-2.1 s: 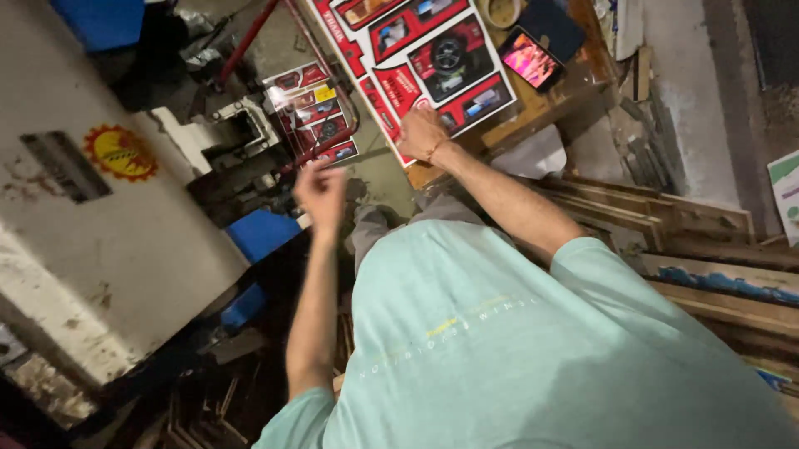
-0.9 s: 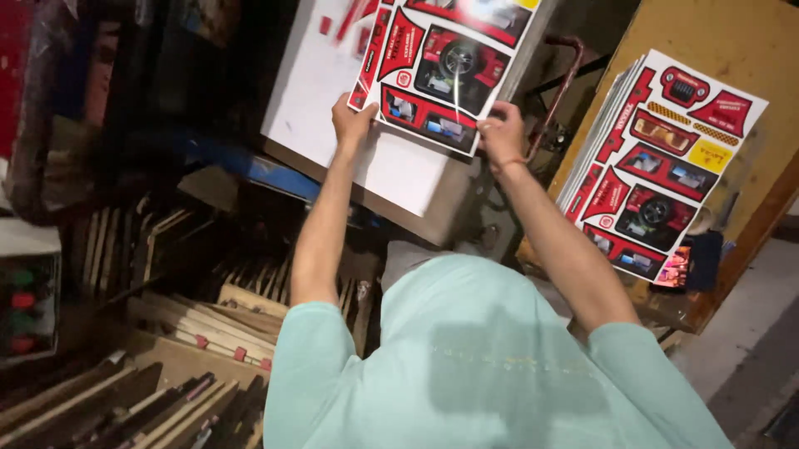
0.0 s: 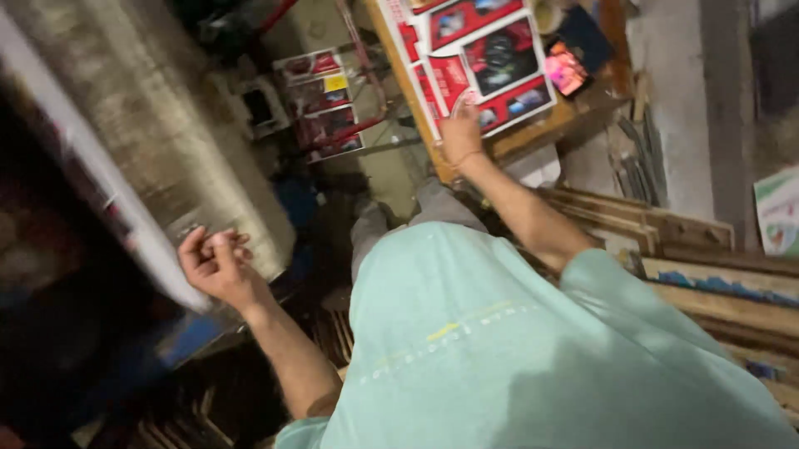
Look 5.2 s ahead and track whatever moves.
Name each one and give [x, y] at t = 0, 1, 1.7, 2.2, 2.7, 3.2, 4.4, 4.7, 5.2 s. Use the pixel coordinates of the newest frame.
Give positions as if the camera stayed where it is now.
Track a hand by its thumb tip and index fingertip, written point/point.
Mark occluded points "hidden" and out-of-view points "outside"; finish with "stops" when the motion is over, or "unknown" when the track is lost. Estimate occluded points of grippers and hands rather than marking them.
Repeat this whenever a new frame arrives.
red toy car sticker sheet: [477, 50] [389, 53] [184, 138] [156, 145] hidden hidden hidden hidden hidden
red toy car sticker sheet: hidden [452, 29] [452, 29] [452, 29] [454, 50] [442, 34] [116, 171] [58, 199] [58, 199]
red toy car sticker sheet: hidden hidden hidden hidden hidden hidden [419, 14] [419, 14] [452, 58]
left hand: [218, 234]/[203, 230] [391, 128]/[381, 122] [176, 222]/[171, 225] [176, 237]/[161, 242] [332, 173]/[320, 167] [441, 119]/[430, 110] [158, 216]/[150, 225] [145, 246]/[132, 251] [317, 189]/[306, 182]
right hand: [437, 145]/[454, 124] [461, 112]/[447, 92] [261, 155]/[247, 139] [294, 123]/[284, 110] [431, 136]/[439, 126] [482, 107]/[490, 87] [238, 143]/[218, 129] [262, 123]/[253, 112] [425, 143]/[431, 143]

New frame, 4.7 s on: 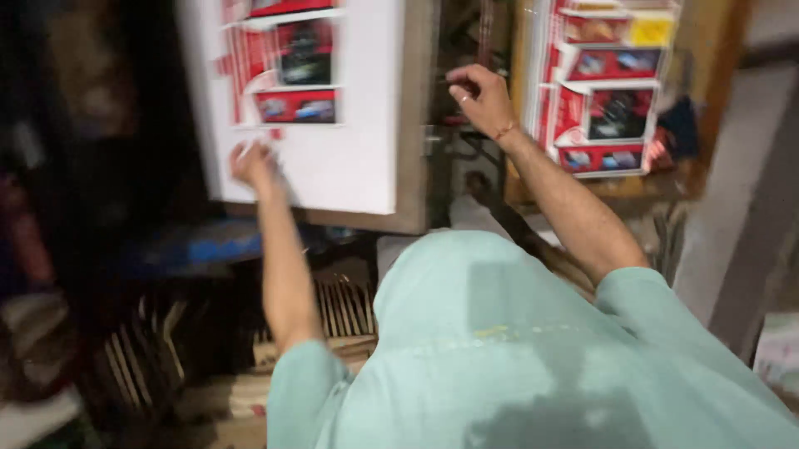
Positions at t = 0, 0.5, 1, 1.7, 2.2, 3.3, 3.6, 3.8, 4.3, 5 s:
red toy car sticker sheet: [609, 69] [593, 116] [581, 95] [573, 121] [327, 69] hidden hidden hidden [257, 111] hidden
red toy car sticker sheet: hidden hidden hidden hidden [583, 75] [599, 117] [603, 114] [598, 111] [378, 94] [286, 55]
left hand: [259, 143]/[240, 141] [469, 166]/[463, 156] [513, 180]/[516, 172] [536, 160]/[530, 147] [280, 127]/[268, 131] [513, 205]/[509, 193] [557, 185]/[552, 175] [576, 167]/[565, 159] [336, 162]/[328, 159] [268, 151]/[250, 152]
right hand: [454, 89]/[451, 76] [536, 173]/[541, 176] [516, 159]/[527, 154] [599, 162]/[601, 143] [386, 74]/[388, 54] [533, 174]/[540, 172] [554, 172]/[557, 161] [618, 167]/[633, 150] [441, 137]/[442, 100] [499, 99]/[496, 89]

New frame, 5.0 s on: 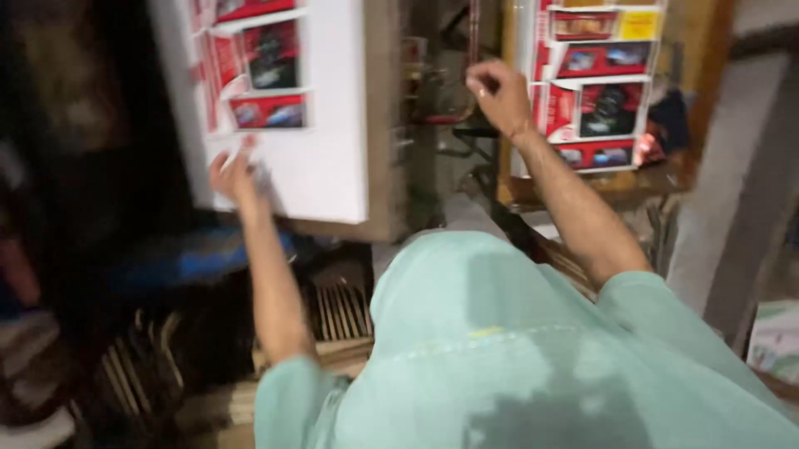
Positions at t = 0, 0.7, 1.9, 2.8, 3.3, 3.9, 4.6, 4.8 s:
red toy car sticker sheet: [599, 65] [643, 86] [268, 67] hidden hidden hidden hidden hidden
red toy car sticker sheet: hidden hidden [546, 49] [615, 87] [642, 72] [557, 153] [194, 109] [199, 141]
left hand: [244, 152]/[226, 154] [531, 184]/[531, 166] [250, 131]/[242, 136] [366, 168]/[356, 163] [540, 160]/[532, 154] [427, 145]/[416, 129] [253, 128]/[243, 134] [245, 141]/[238, 143]
right hand: [471, 83]/[467, 73] [531, 151]/[540, 153] [354, 90]/[353, 68] [519, 171]/[541, 167] [537, 144]/[535, 148] [511, 144]/[495, 118] [364, 97]/[355, 78] [376, 90]/[365, 76]

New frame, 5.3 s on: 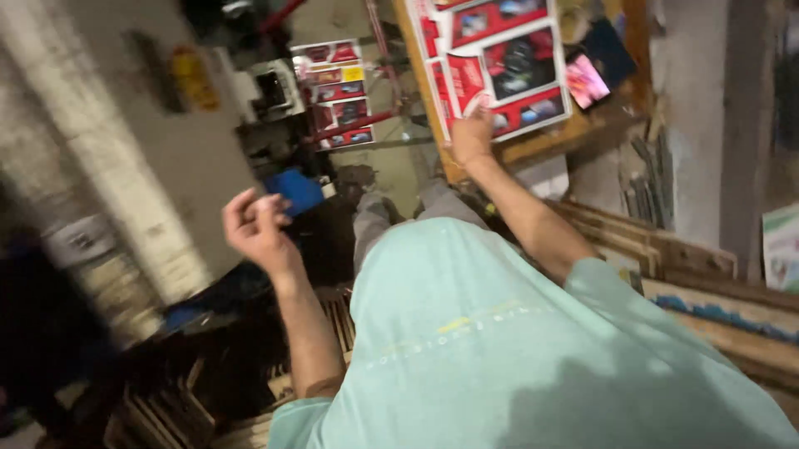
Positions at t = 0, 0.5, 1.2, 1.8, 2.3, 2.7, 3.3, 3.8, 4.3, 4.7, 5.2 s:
red toy car sticker sheet: [493, 44] [463, 43] [259, 115] [185, 115] [111, 155] [111, 155] [111, 155] [111, 155] hidden hidden hidden
red toy car sticker sheet: hidden hidden [454, 32] [454, 32] [494, 49] [481, 54] [414, 73] [143, 186] [121, 165] outside hidden
red toy car sticker sheet: hidden hidden hidden hidden hidden hidden [457, 31] [457, 31] [457, 31] [457, 31] [449, 45]
left hand: [265, 198]/[253, 191] [467, 141]/[460, 139] [229, 209]/[217, 200] [174, 185]/[168, 190] [174, 232]/[155, 229] [409, 169]/[403, 153] [415, 129]/[406, 117] [179, 227]/[171, 224] [182, 203]/[179, 207] [177, 349]/[177, 342] [436, 209]/[436, 190]
right hand: [433, 133]/[457, 109] [461, 124]/[467, 119] [366, 142]/[350, 112] [265, 130]/[254, 114] [437, 135]/[451, 129] [443, 138]/[451, 136] [473, 122]/[466, 104] [284, 174]/[268, 140] [268, 141]/[249, 127] [413, 146]/[435, 138] [430, 135]/[437, 135]

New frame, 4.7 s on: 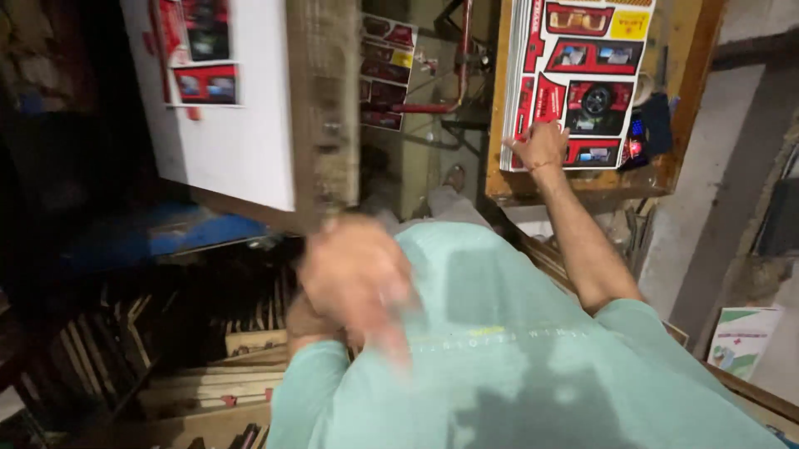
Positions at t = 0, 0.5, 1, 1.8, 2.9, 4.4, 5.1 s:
red toy car sticker sheet: [584, 65] [567, 70] [535, 54] [296, 16] hidden hidden hidden
red toy car sticker sheet: hidden hidden hidden [560, 55] [596, 97] [270, 28] hidden
red toy car sticker sheet: hidden hidden hidden hidden hidden [544, 66] [605, 73]
left hand: [379, 213]/[387, 206] [577, 194]/[578, 178] [516, 127]/[506, 113] [241, 86]/[232, 88] [508, 180]/[511, 166] [233, 91]/[223, 96] [321, 137]/[308, 128]
right hand: [505, 143]/[528, 143] [521, 140]/[525, 142] [565, 136]/[573, 125] [358, 64]/[359, 40] [523, 155]/[530, 158] [348, 76]/[348, 47] [509, 157]/[528, 157]

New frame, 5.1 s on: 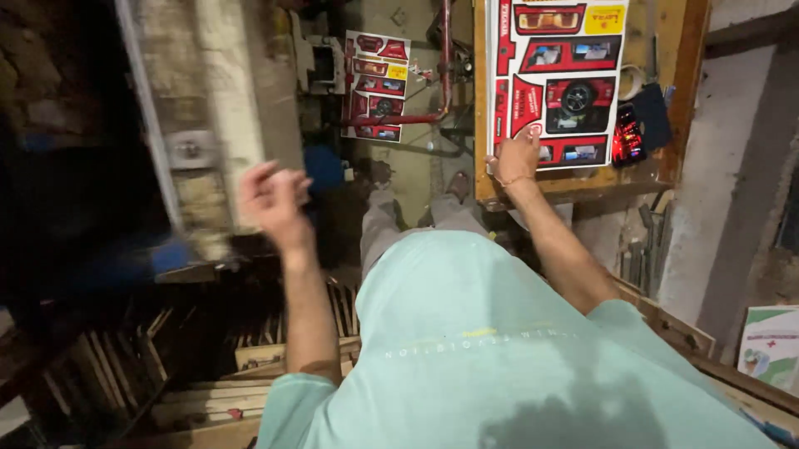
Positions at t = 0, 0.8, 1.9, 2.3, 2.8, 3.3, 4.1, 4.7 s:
red toy car sticker sheet: [559, 65] [500, 64] [216, 81] [164, 78] hidden hidden hidden hidden
red toy car sticker sheet: hidden hidden [527, 61] [527, 61] [552, 62] [517, 65] [225, 79] [161, 87]
left hand: [284, 172]/[271, 165] [490, 129]/[475, 118] [215, 135]/[205, 138] [218, 178]/[201, 171] [484, 174]/[485, 160] [513, 135]/[501, 120] [205, 147]/[195, 150] [178, 179]/[157, 176]
right hand: [485, 159]/[503, 156] [525, 139]/[519, 125] [318, 94]/[312, 81] [493, 144]/[507, 147] [493, 147]/[498, 143] [545, 137]/[540, 121] [313, 106]/[308, 87] [433, 107]/[440, 104]

